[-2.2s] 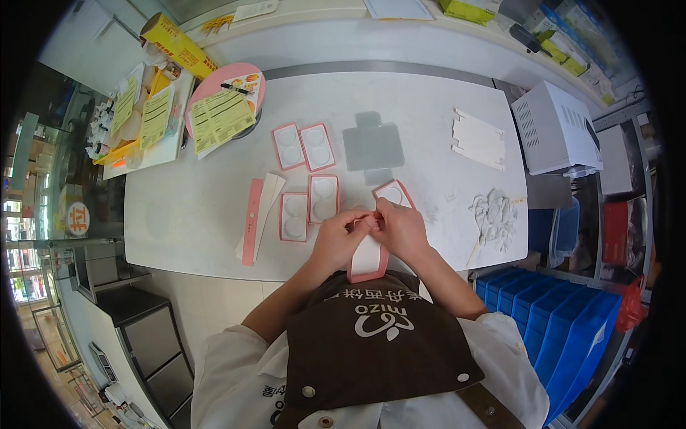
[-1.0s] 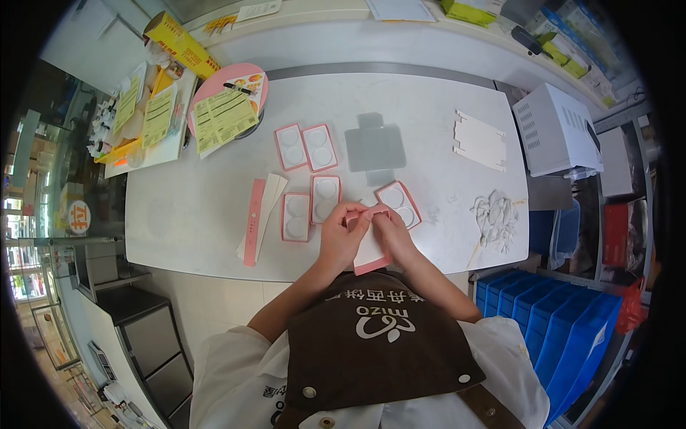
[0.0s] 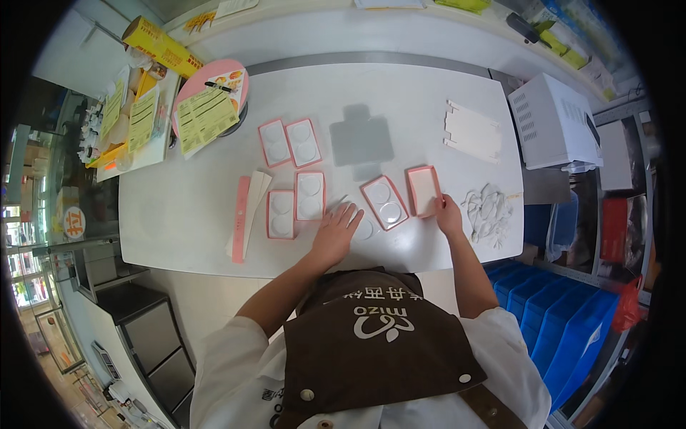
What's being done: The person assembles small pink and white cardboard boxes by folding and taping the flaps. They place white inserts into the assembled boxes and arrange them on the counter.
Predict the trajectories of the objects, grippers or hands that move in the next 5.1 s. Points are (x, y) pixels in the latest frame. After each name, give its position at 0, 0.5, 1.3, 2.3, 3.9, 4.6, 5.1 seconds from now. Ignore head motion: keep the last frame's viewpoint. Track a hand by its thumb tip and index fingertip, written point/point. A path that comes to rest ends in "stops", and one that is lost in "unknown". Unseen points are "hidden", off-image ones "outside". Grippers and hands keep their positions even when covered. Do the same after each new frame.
pink and white cardboard box: (423, 191) (423, 183) (423, 183) (424, 188) (436, 174) (432, 138) (432, 138)
pink box with white insert: (384, 203) (384, 203) (384, 203) (384, 203) (410, 178) (403, 128) (403, 128)
white two-cup insert: (359, 224) (378, 224) (433, 205) (424, 190) (435, 174) (432, 138) (432, 138)
left hand: (345, 236)/(359, 211) (374, 250)/(359, 231) (433, 226)/(427, 217) (400, 183)/(396, 169) (410, 211)/(410, 190) (413, 199)/(417, 179) (417, 188)/(417, 182)
right hand: (437, 197)/(438, 196) (428, 217)/(425, 214) (436, 221)/(434, 226) (444, 209)/(446, 200) (434, 194)/(434, 172) (479, 144)/(492, 134) (484, 162)/(478, 161)

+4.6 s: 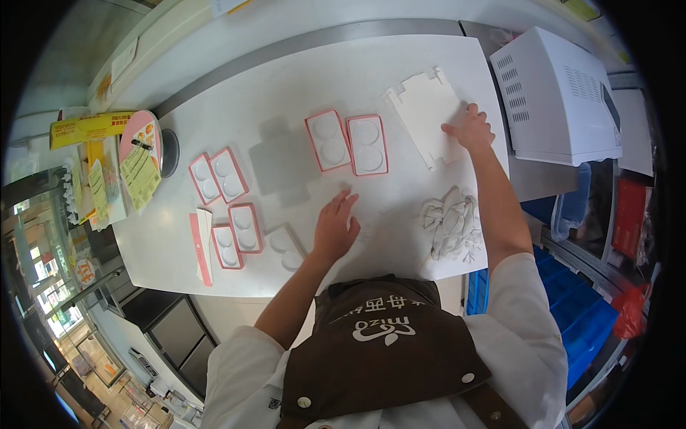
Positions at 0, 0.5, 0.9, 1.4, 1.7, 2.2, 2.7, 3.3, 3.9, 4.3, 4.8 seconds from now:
pink and white folding box blank: (431, 116) (428, 141) (338, 236) (259, 267) (233, 257) (257, 314) (260, 320) (238, 260) (258, 306) (269, 311) (248, 266)
left hand: (353, 219)/(355, 196) (347, 216)/(352, 203) (297, 258)/(322, 235) (245, 277)/(257, 266) (246, 279)/(235, 255) (254, 306)/(246, 292) (264, 319)/(256, 321) (270, 297)/(266, 295) (236, 307)/(240, 308) (265, 332)/(260, 322) (208, 290)/(194, 274)
right hand: (449, 128)/(470, 111) (448, 161)/(443, 158) (376, 229)/(365, 218) (292, 267)/(292, 245) (241, 287)/(244, 272) (274, 292)/(281, 285) (271, 312)/(288, 310) (269, 269)/(273, 242) (275, 280)/(267, 265) (283, 285)/(275, 273) (275, 257)/(270, 242)

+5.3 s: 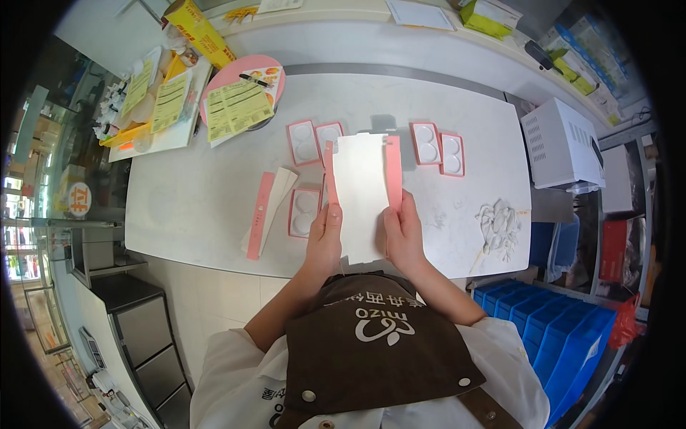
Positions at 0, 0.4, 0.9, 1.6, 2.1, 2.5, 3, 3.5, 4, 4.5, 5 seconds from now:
pink and white folding box blank: (362, 198) (363, 202) (363, 221) (369, 228) (374, 237) (374, 236) (373, 237) (371, 234) (365, 239) (365, 235) (364, 230)
left hand: (331, 203)/(350, 200) (339, 203)/(339, 184) (339, 201)/(347, 177) (347, 202)/(351, 187) (367, 216)/(371, 206) (367, 210)/(370, 202) (372, 218)/(370, 207) (372, 206)/(370, 191) (357, 209)/(359, 201) (363, 202)/(371, 193) (354, 197)/(373, 186)
right hand: (388, 208)/(386, 191) (382, 209)/(379, 193) (384, 204)/(385, 171) (390, 205)/(377, 182) (390, 210)/(385, 201) (389, 206)/(386, 202) (387, 216)/(387, 209) (383, 200)/(388, 187) (377, 210)/(379, 198) (381, 204)/(387, 198) (386, 192)/(390, 189)

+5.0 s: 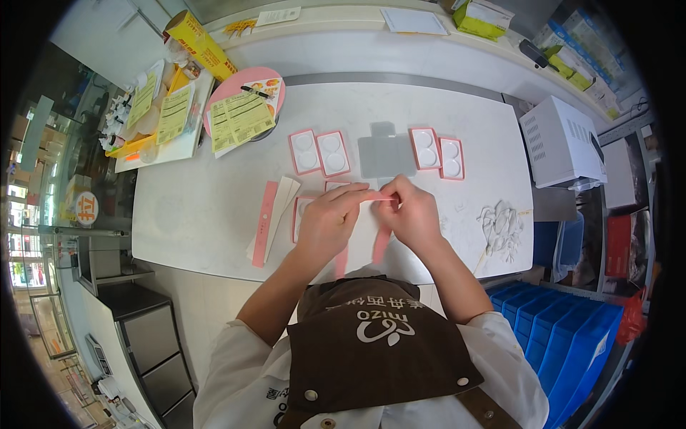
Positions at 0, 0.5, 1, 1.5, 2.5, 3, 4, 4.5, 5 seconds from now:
pink and white folding box blank: (363, 234) (379, 227) (372, 236) (380, 241) (369, 213) (365, 239) (364, 256) stops
left hand: (353, 202)/(371, 191) (372, 208)/(377, 193) (369, 211)/(375, 200) (363, 219)/(361, 200) (358, 243)/(344, 203) (348, 229)/(349, 203) (350, 239)/(357, 230) (359, 225)/(365, 214) (356, 234)/(365, 223)
right hand: (385, 197)/(388, 194) (376, 197)/(384, 199) (373, 202)/(375, 208) (377, 204)/(379, 207) (388, 210)/(385, 195) (380, 225)/(375, 198) (372, 236)/(369, 229) (376, 224)/(378, 216) (374, 235)/(379, 229)

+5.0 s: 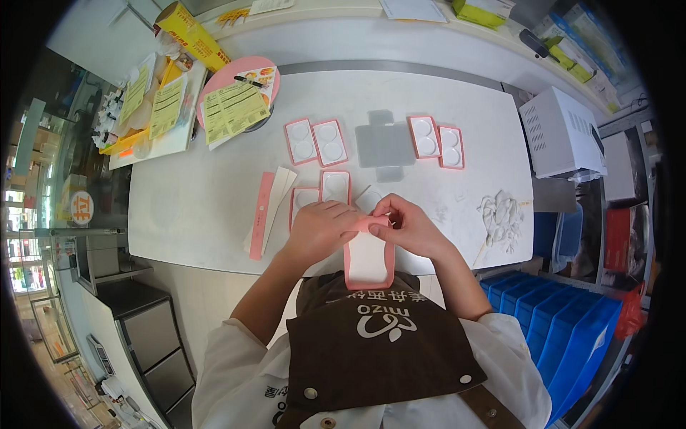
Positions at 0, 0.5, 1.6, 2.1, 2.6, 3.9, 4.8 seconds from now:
pink and white folding box blank: (368, 251) (364, 250) (354, 234) (356, 241) (348, 236) (392, 197) (431, 199)
white two-cup insert: (369, 199) (369, 199) (369, 199) (369, 199) (369, 199) (369, 199) (402, 197)
left hand: (356, 225)/(364, 214) (364, 224)/(369, 213) (340, 204)/(341, 201) (337, 221)/(340, 216) (326, 222)/(330, 216) (329, 218)/(319, 198) (360, 231)/(360, 218)
right hand: (374, 226)/(379, 220) (370, 220)/(382, 215) (369, 232)/(373, 229) (374, 244)/(379, 243) (362, 242)/(362, 221) (395, 220)/(408, 191) (381, 233)/(378, 209)

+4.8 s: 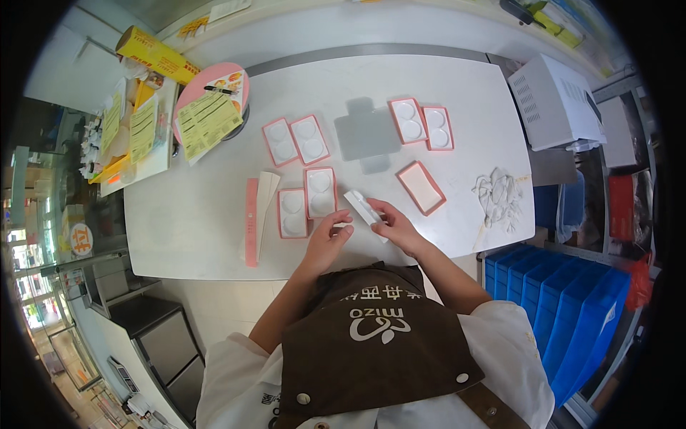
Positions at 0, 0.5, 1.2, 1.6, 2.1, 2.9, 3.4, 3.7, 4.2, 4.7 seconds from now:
pink and white folding box blank: (421, 188) (421, 188) (423, 185) (421, 183) (421, 184) (420, 190) (476, 139) (456, 126) stops
white two-cup insert: (366, 212) (430, 197) (426, 182) (426, 181) (425, 182) (421, 189) (478, 137) (456, 123) stops
pink box with white insert: (293, 212) (293, 212) (293, 212) (293, 212) (293, 212) (293, 212) (293, 210) (287, 208) (272, 173) (278, 169)
pink box with white insert: (320, 192) (320, 192) (320, 192) (320, 192) (320, 192) (320, 192) (322, 191) (317, 191) (304, 168) (306, 164)
pink box with white insert: (280, 142) (280, 142) (280, 142) (280, 142) (280, 142) (280, 142) (280, 142) (280, 142) (272, 125) (274, 121)
pink box with white insert: (310, 139) (310, 139) (310, 139) (310, 139) (310, 139) (310, 139) (310, 139) (310, 139) (308, 116) (310, 115)
left hand: (350, 228)/(349, 214) (392, 206)/(390, 202) (397, 191)/(390, 191) (395, 190)/(386, 191) (394, 192)/(386, 191) (399, 191)/(392, 192) (316, 205)/(296, 200) (301, 203)/(283, 199) (289, 169)/(270, 163) (262, 236)/(239, 247)
right hand: (372, 227)/(368, 202) (421, 222)/(425, 197) (422, 205)/(417, 186) (438, 190)/(441, 190) (437, 180)/(439, 177) (431, 194)/(429, 174) (466, 149)/(479, 138) (448, 136)/(459, 123) (418, 155)/(414, 133) (435, 191)/(428, 169)

